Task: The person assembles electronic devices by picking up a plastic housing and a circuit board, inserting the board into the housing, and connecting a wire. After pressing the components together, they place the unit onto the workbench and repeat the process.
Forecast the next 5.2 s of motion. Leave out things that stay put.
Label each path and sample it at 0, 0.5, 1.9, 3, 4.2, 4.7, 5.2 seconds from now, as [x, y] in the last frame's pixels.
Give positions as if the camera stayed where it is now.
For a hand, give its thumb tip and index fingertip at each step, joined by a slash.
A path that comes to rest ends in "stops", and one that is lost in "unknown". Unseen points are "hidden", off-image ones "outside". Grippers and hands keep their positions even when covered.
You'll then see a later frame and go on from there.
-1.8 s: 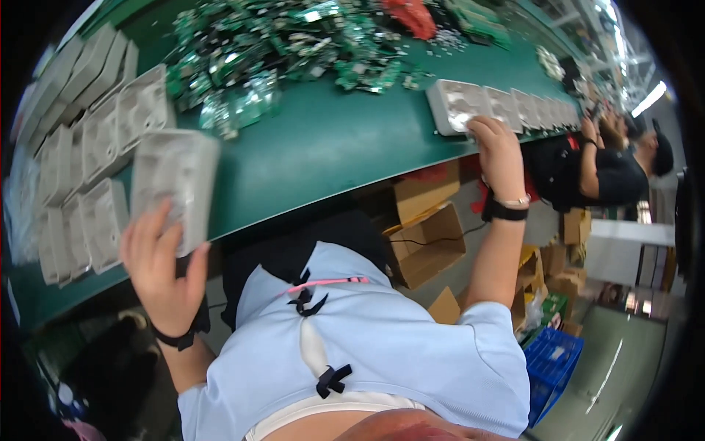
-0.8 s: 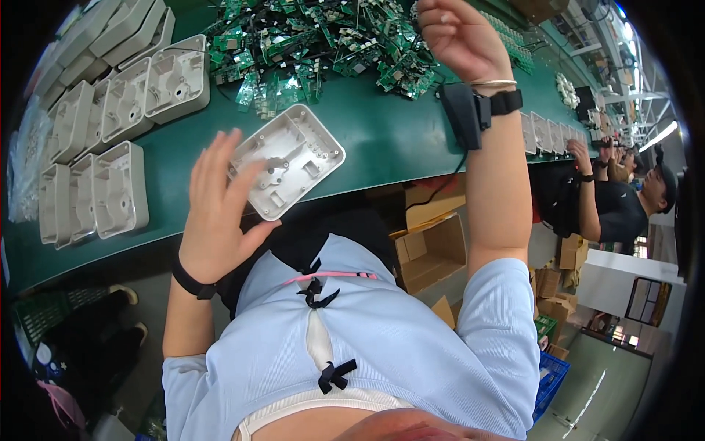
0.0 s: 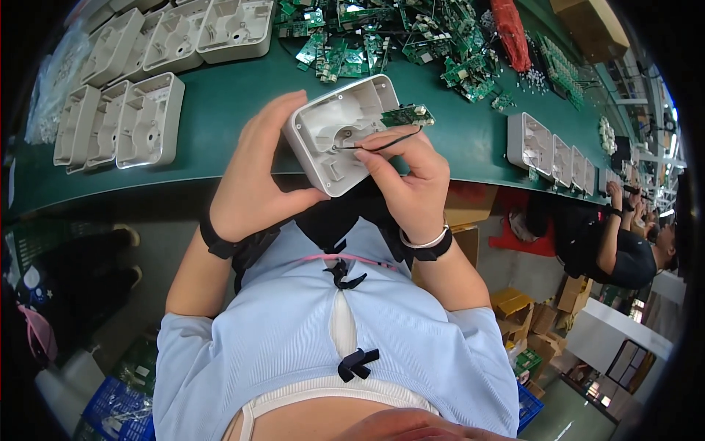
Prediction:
white plastic housing: [344, 135] [349, 140] [345, 142] [456, 133] [499, 130] stops
white plastic housing: [149, 120] [149, 120] [149, 120] [145, 121] [268, 145] [280, 139] [308, 129]
white plastic housing: [107, 125] [107, 125] [107, 125] [107, 125] [208, 102] [212, 102] [214, 103]
green circuit board with wire: [408, 116] [392, 124] [359, 200] [459, 181] hidden hidden [500, 165]
green circuit board with wire: hidden hidden hidden hidden hidden [454, 64] [416, 79]
left hand: [319, 189]/[304, 101] [326, 196]/[310, 107] [320, 196]/[303, 106] [169, 163]/[123, 125] [274, 203]/[237, 159] [281, 198]/[250, 152] [286, 194]/[275, 123]
right hand: [367, 156]/[371, 154] [366, 163]/[366, 153] [367, 212]/[368, 202] [451, 178]/[459, 170] [450, 11]/[442, 7] [476, 58]/[465, 47] [386, 128]/[381, 119]

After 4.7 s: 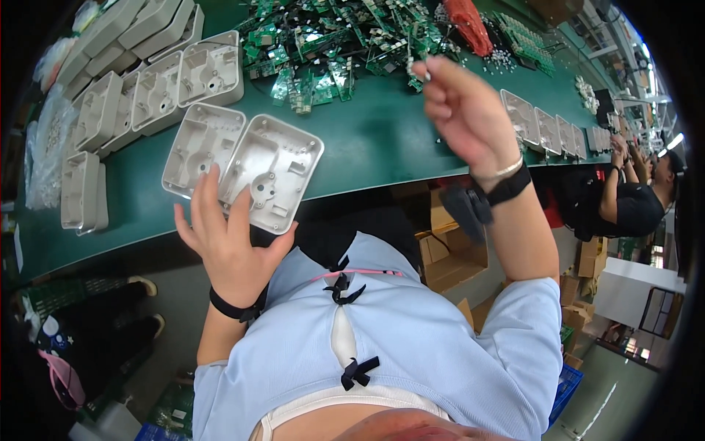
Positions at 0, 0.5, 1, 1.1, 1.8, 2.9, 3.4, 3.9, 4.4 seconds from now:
white plastic housing: [272, 173] [296, 162] [300, 161] [300, 162] [316, 150] [310, 162] [311, 159] [397, 137] [422, 126]
green circuit board with wire: [416, 68] [385, 91] [350, 120] [351, 122] [355, 114] [343, 197] [329, 216] [403, 190] [431, 166]
left hand: [284, 227]/[247, 191] [287, 223]/[264, 161] [292, 216]/[255, 142] [294, 217]/[258, 143] [284, 216]/[249, 136] [299, 225]/[255, 143] [306, 220]/[254, 142] [361, 193]/[338, 107] [369, 167]/[363, 90]
right hand: [435, 57]/[423, 49] [364, 145]/[358, 138] [319, 173]/[317, 167] [319, 173]/[317, 167] [330, 168]/[337, 151] [342, 227]/[338, 216] [323, 219]/[320, 200] [393, 193]/[393, 183] [514, 124]/[549, 122]

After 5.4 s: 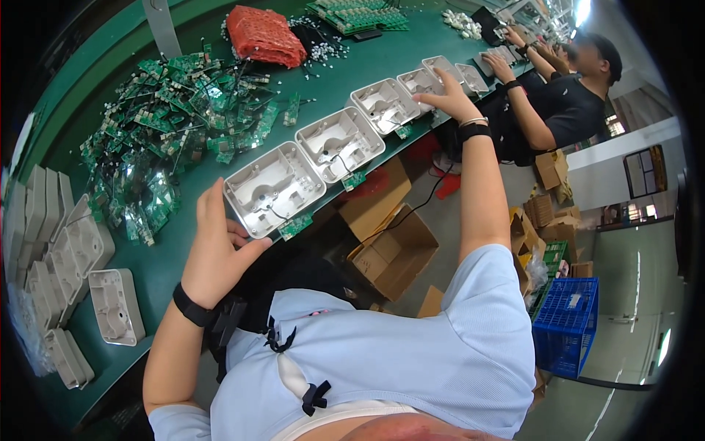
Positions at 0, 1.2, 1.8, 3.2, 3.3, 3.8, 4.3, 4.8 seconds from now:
white plastic housing: [274, 189] [306, 159] [309, 152] stops
white plastic housing: [116, 306] [116, 306] [116, 306] [141, 291] [143, 291] [142, 292] [142, 295] [132, 306]
white plastic housing: [421, 87] [433, 80] stops
green circuit board with wire: [295, 226] [326, 198] [332, 185] stops
green circuit board with wire: hidden hidden hidden [170, 152] [165, 159] [141, 168] [149, 224] [121, 182]
left hand: [260, 242]/[219, 179] [295, 219]/[254, 159] [286, 228]/[252, 169] [178, 325]/[109, 315] [178, 324]/[109, 314] [180, 326]/[115, 313] [180, 330]/[117, 315] [170, 335]/[111, 324]
right hand: [414, 98]/[435, 67] [471, 84]/[475, 84] [500, 84]/[495, 77] [189, 187]/[181, 194] [184, 189]/[176, 196] [156, 147]/[147, 157] [151, 211]/[155, 214] [147, 152]/[143, 165]

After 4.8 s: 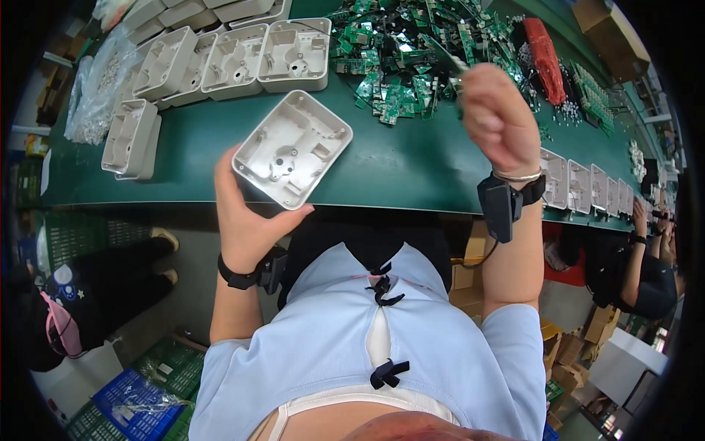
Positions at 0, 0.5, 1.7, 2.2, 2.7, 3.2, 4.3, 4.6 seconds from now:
white plastic housing: [292, 149] [279, 151] [298, 159] [295, 160] [293, 160] stops
green circuit board with wire: [446, 55] [462, 43] [351, 139] [338, 139] [336, 179] [329, 199] [329, 211] [310, 219]
left hand: [307, 206]/[246, 145] [297, 208]/[231, 150] [317, 220]/[248, 155] [310, 219]/[247, 153] [307, 219]/[245, 152] [302, 220]/[242, 150] [307, 229]/[243, 150] [298, 228]/[242, 146]
right hand: [504, 72]/[490, 73] [460, 72]/[446, 64] [308, 182]/[305, 176] [352, 150]/[355, 132] [330, 191]/[327, 172] [329, 213]/[327, 195] [322, 217]/[320, 198] [315, 210]/[307, 197]

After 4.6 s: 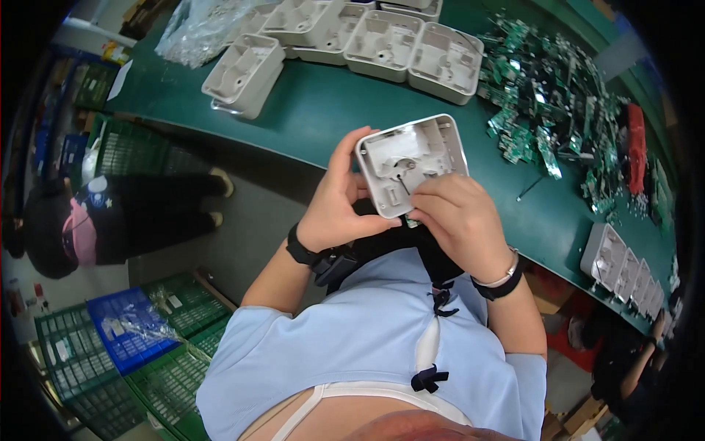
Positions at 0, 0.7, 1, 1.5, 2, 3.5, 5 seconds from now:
white plastic housing: [411, 163] [576, 228] [580, 225] [573, 225] stops
white plastic housing: [242, 72] [234, 71] [223, 70] [402, 161] [414, 160] [417, 167] [415, 166]
green circuit board with wire: [415, 219] [555, 263] [556, 261] stops
green circuit board with wire: hidden hidden hidden [536, 156] [517, 168] [458, 177] [420, 220]
left hand: [396, 223]/[365, 125] [234, 98]/[184, 76] [224, 94]/[165, 87] [387, 213]/[336, 123] [399, 207]/[369, 122] [404, 215]/[378, 137] [400, 216]/[363, 130]
right hand: [419, 212]/[418, 198] [556, 262]/[563, 256] [555, 250]/[560, 233] [533, 183]/[535, 163] [451, 182]/[452, 168] [461, 187]/[467, 177] [418, 214]/[424, 198]

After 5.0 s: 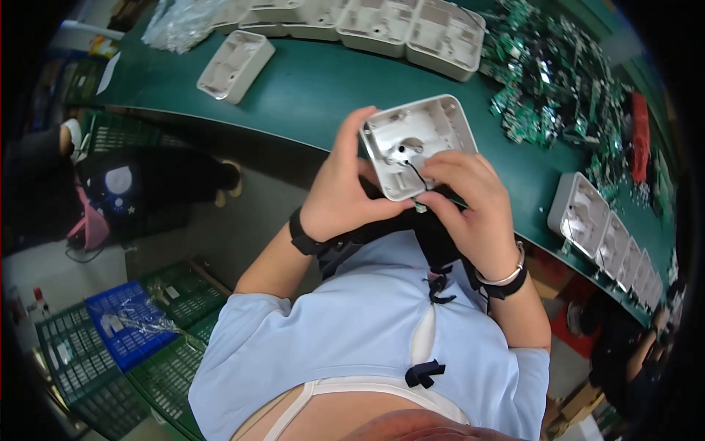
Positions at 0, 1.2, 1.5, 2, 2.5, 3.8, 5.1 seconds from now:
white plastic housing: [419, 146] [528, 184] stops
white plastic housing: [236, 66] [259, 80] [388, 124] [398, 127] [386, 129] [375, 133] [378, 140]
green circuit board with wire: [425, 203] [513, 227] stops
green circuit board with wire: hidden hidden hidden hidden hidden [440, 124] [431, 113]
left hand: [403, 199]/[364, 108] [255, 113]/[197, 76] [373, 174]/[318, 83] [388, 175]/[331, 94] [383, 185]/[334, 104] [376, 184]/[327, 110] [377, 189]/[332, 111]
right hand: [423, 196]/[429, 180] [566, 166]/[570, 143] [585, 92]/[571, 87] [622, 46]/[619, 48] [582, 9]/[576, 12] [389, 153]/[390, 145] [428, 138]/[433, 120]

